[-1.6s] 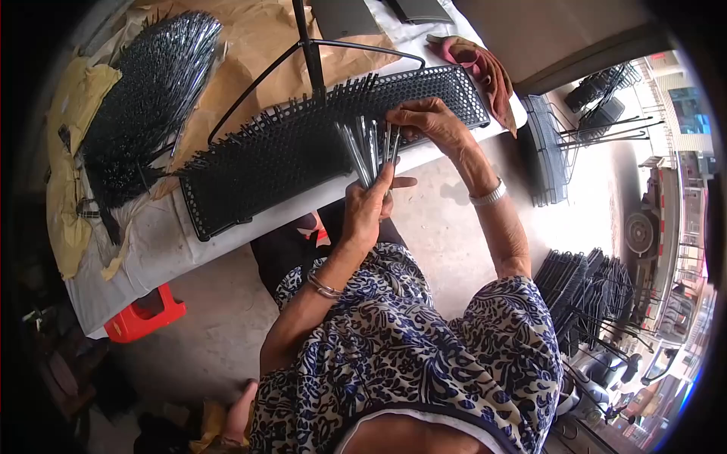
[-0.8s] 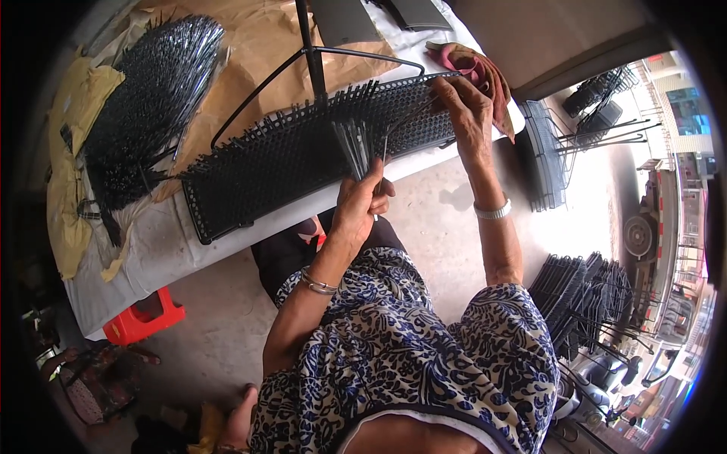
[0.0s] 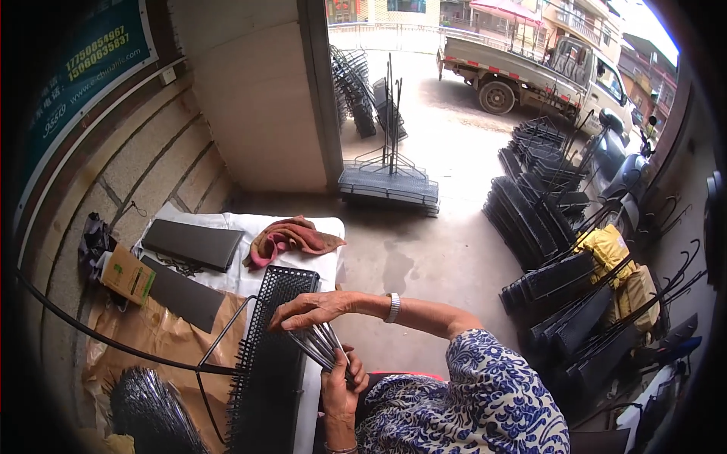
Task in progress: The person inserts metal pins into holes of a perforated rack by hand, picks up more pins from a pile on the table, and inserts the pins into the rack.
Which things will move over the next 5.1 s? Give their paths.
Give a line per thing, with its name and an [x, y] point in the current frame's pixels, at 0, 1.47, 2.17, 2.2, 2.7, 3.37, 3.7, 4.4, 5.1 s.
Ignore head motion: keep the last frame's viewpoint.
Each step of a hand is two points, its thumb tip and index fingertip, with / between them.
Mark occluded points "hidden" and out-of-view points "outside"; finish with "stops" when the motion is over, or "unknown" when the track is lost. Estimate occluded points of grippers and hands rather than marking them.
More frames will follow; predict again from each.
bundle of metal pins: [321, 345] [298, 371] [298, 377] [299, 377] [295, 382] [299, 380] [298, 380] stops
left hand: [336, 350]/[351, 349] [309, 366]/[319, 363] [311, 367]/[320, 362] [311, 368]/[320, 362] [301, 372]/[311, 364] [309, 371]/[315, 363] [311, 371]/[319, 365] [305, 364]/[315, 355] [303, 367]/[314, 361]
right hand: [286, 328]/[273, 330] [299, 331]/[300, 332] [286, 349]/[288, 349] [286, 349]/[288, 349] [248, 304]/[247, 301] [238, 308]/[233, 305] [243, 323]/[236, 321] [277, 344]/[279, 344] [242, 298]/[240, 294]

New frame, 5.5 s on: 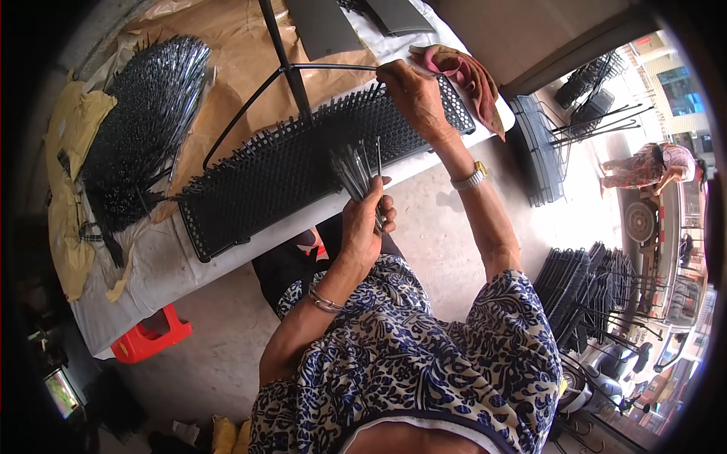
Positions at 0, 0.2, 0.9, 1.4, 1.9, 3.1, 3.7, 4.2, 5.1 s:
right hand: [384, 75]/[384, 70] [383, 83]/[385, 77] [413, 76]/[419, 84] [380, 73]/[382, 67] [391, 126]/[388, 128] [396, 82]/[394, 81] [391, 130]/[390, 133] [429, 64]/[434, 65] [384, 138]/[383, 140]

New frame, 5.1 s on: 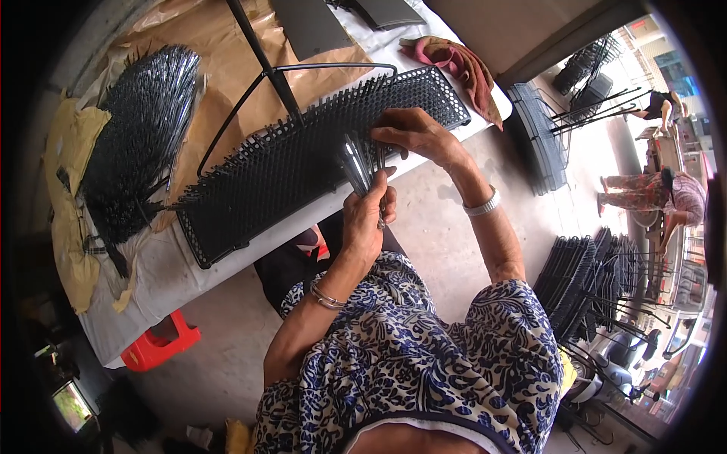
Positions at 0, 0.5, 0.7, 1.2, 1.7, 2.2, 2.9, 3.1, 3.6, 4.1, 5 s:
bundle of metal pins: [361, 166] [357, 166] [354, 152] [368, 163] [369, 165] [361, 170] [360, 167] [359, 166] [352, 164] [373, 160] [360, 160]
black perforated metal rack: [315, 158] [315, 158] [315, 158] [315, 158] [315, 158] [315, 158] [315, 158] [315, 158] [315, 158] [312, 162] [298, 169]
left hand: [381, 172]/[394, 174] [374, 168]/[389, 171] [365, 156]/[381, 161] [392, 170]/[404, 174] [394, 174]/[404, 174] [377, 170]/[392, 174] [380, 173]/[393, 179] [377, 171]/[391, 175] [373, 170]/[384, 176] [388, 170]/[399, 175] [380, 169]/[390, 177]
right hand: [375, 135]/[375, 137] [410, 97]/[407, 96] [379, 198]/[374, 173] [394, 140]/[395, 148] [397, 134]/[394, 140] [431, 63]/[430, 58] [414, 62]/[410, 54] [406, 64]/[400, 55] [429, 65]/[429, 57] [429, 90]/[431, 97] [418, 68]/[424, 63]

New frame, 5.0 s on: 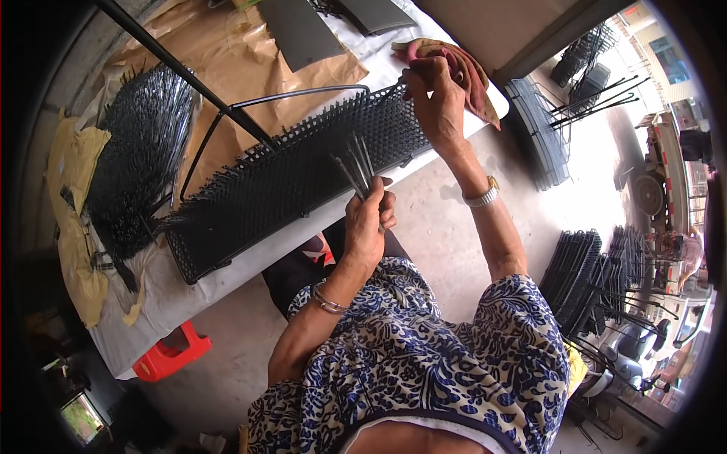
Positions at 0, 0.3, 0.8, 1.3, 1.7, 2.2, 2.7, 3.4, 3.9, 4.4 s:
right hand: [410, 73]/[416, 68] [389, 71]/[397, 62] [379, 100]/[387, 94] [411, 82]/[418, 79] [387, 81]/[394, 72] [377, 131]/[375, 129] [392, 118]/[383, 112] [402, 71]/[402, 65] [386, 95]/[390, 88] [382, 145]/[380, 144]

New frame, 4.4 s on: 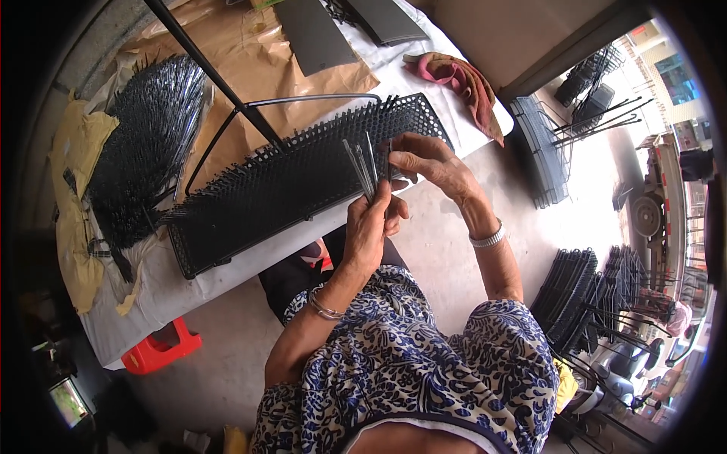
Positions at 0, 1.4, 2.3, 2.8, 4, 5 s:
bundle of metal pins: [366, 169] [368, 169] [368, 180] [383, 184] [369, 180] [368, 178]
left hand: [384, 179]/[402, 188] [383, 181]/[392, 192] [386, 186]/[400, 196] [392, 196]/[404, 204] [382, 189]/[397, 196] [379, 188]/[393, 201]
right hand: [391, 156]/[389, 155] [399, 159]/[397, 148] [403, 152]/[400, 157] [417, 127]/[413, 132] [406, 94]/[406, 91] [430, 79]/[437, 78]

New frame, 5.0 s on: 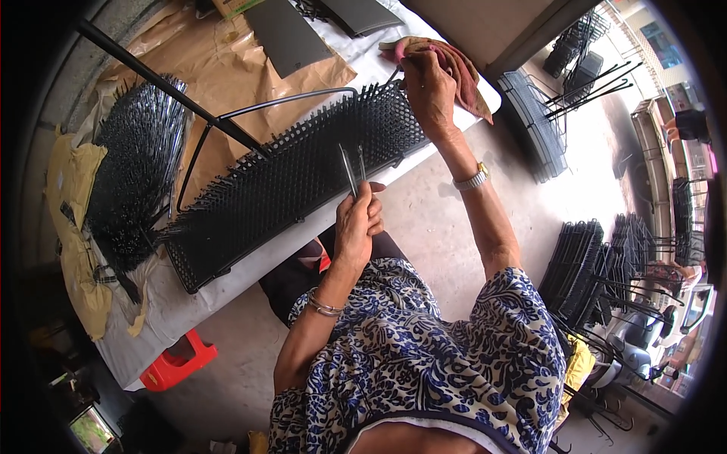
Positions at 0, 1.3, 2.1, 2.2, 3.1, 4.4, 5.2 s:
bundle of metal pins: [353, 171] [360, 167] [361, 163] [371, 159] [370, 156] [390, 167] [407, 74]
left hand: [365, 180]/[382, 191] [372, 175]/[391, 183] [363, 175]/[385, 185] [370, 175]/[389, 184] [372, 176]/[386, 182] [383, 170]/[399, 178] [375, 187]/[391, 194]
right hand: [405, 63]/[411, 60] [403, 62]/[408, 61] [417, 83]/[421, 82] [428, 62]/[432, 59] [388, 100]/[396, 100] [394, 147]/[393, 152] [424, 57]/[426, 55]

